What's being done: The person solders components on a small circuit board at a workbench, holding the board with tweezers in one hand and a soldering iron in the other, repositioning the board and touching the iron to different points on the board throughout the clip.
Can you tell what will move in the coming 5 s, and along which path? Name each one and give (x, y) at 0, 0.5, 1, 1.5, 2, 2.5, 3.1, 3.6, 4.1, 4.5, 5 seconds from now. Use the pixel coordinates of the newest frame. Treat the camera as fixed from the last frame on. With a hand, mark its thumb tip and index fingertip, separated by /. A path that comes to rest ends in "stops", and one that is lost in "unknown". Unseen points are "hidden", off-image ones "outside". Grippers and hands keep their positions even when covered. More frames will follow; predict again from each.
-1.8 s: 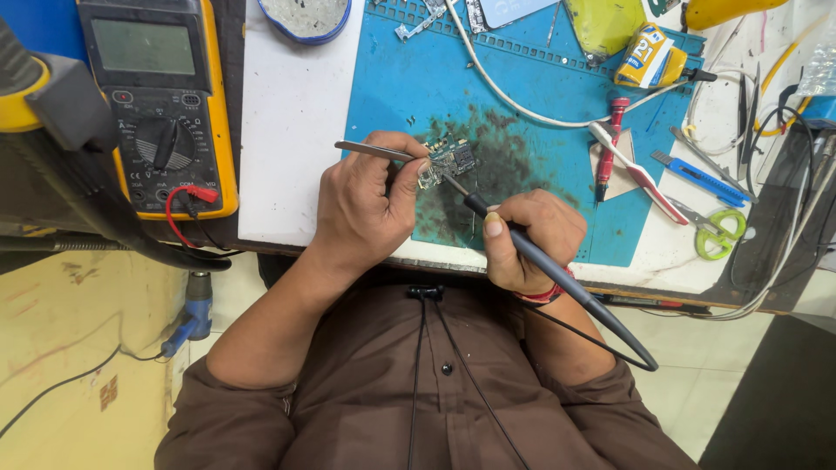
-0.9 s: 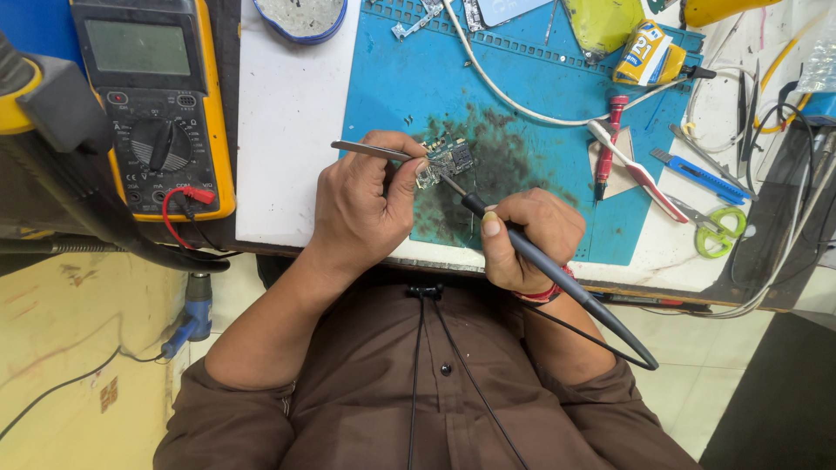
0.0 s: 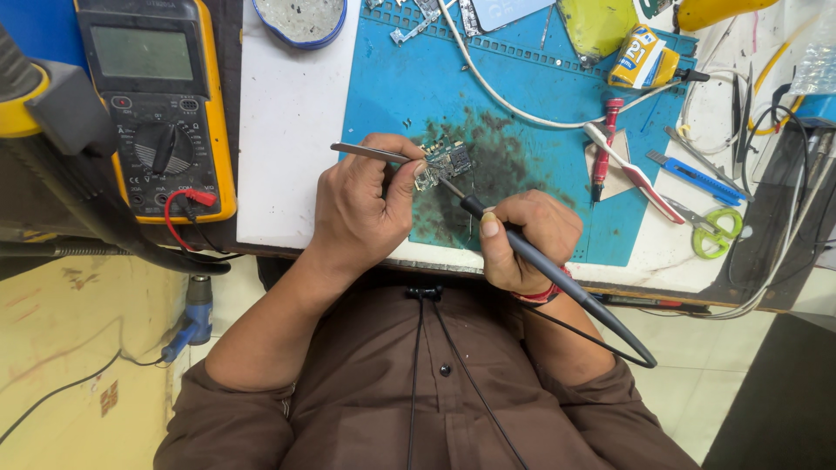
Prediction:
metal tweezers: (376, 154) (376, 155) (378, 154) (376, 152) (378, 152) (376, 154) (376, 153) (376, 151) (236, 95) (244, 40) (230, 40)
grey soldering iron: (528, 252) (530, 253) (531, 255) (530, 249) (533, 253) (530, 251) (531, 250) (532, 252) (529, 236) stops
left hand: (421, 159)/(413, 153) (421, 160)/(413, 155) (422, 160)/(414, 154) (420, 157)/(411, 149) (420, 160)/(413, 151) (422, 160)/(412, 152) (423, 160)/(414, 152) (423, 159)/(413, 151) (301, 77)/(291, 71) (287, 32)/(281, 20) (283, 18)/(271, 14)
right hand: (487, 211)/(498, 217) (486, 210)/(499, 218) (489, 210)/(500, 217) (489, 209)/(501, 216) (490, 211)/(503, 219) (488, 209)/(499, 218) (491, 208)/(503, 218) (490, 208)/(502, 218) (492, 199)/(501, 186) stops

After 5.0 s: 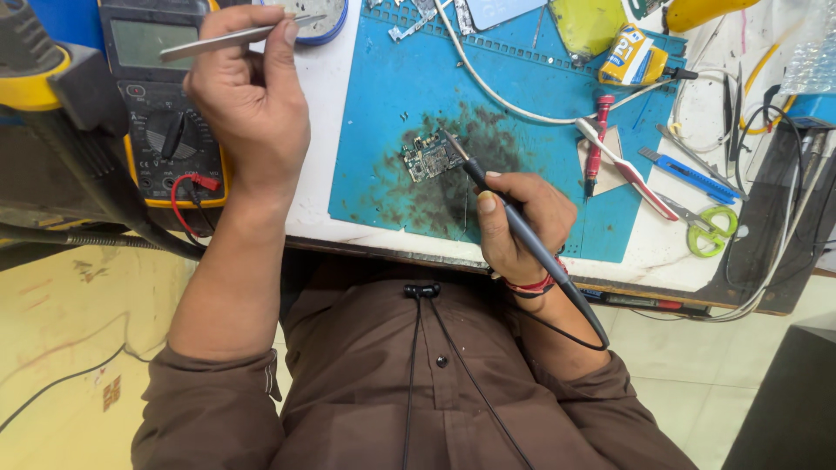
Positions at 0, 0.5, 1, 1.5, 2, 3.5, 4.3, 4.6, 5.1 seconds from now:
metal tweezers: (240, 38) (350, 142) (377, 162) stops
grey soldering iron: (521, 228) (539, 225) (536, 237) stops
left hand: (290, 18)/(279, 14) (399, 145)/(390, 143) (418, 163)/(409, 156) stops
right hand: (484, 190)/(493, 181) (509, 191)/(515, 185) (497, 195)/(505, 208) (491, 194)/(500, 205) stops

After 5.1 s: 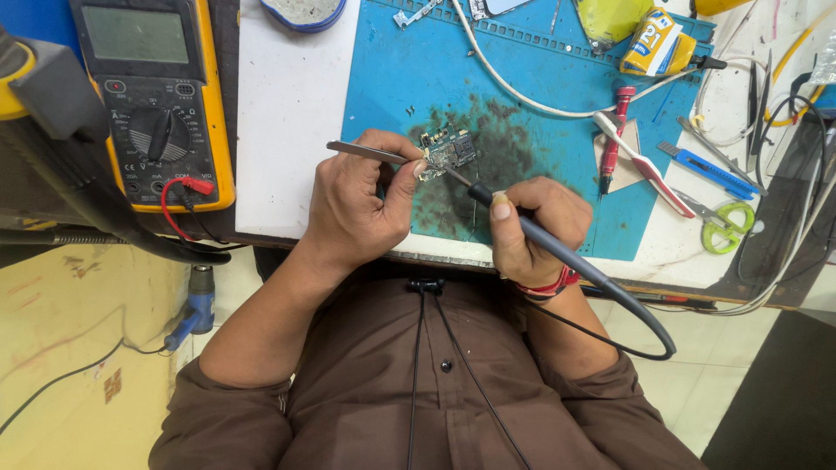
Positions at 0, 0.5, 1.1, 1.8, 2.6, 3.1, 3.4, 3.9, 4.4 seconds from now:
grey soldering iron: (541, 236) (539, 237) (539, 236) (537, 236) (520, 254) (515, 255) stops
right hand: (498, 193)/(511, 206) (496, 195)/(509, 207) (497, 194)/(509, 206) (495, 193)/(507, 205) (478, 214)/(494, 206) (476, 210)/(492, 212) stops

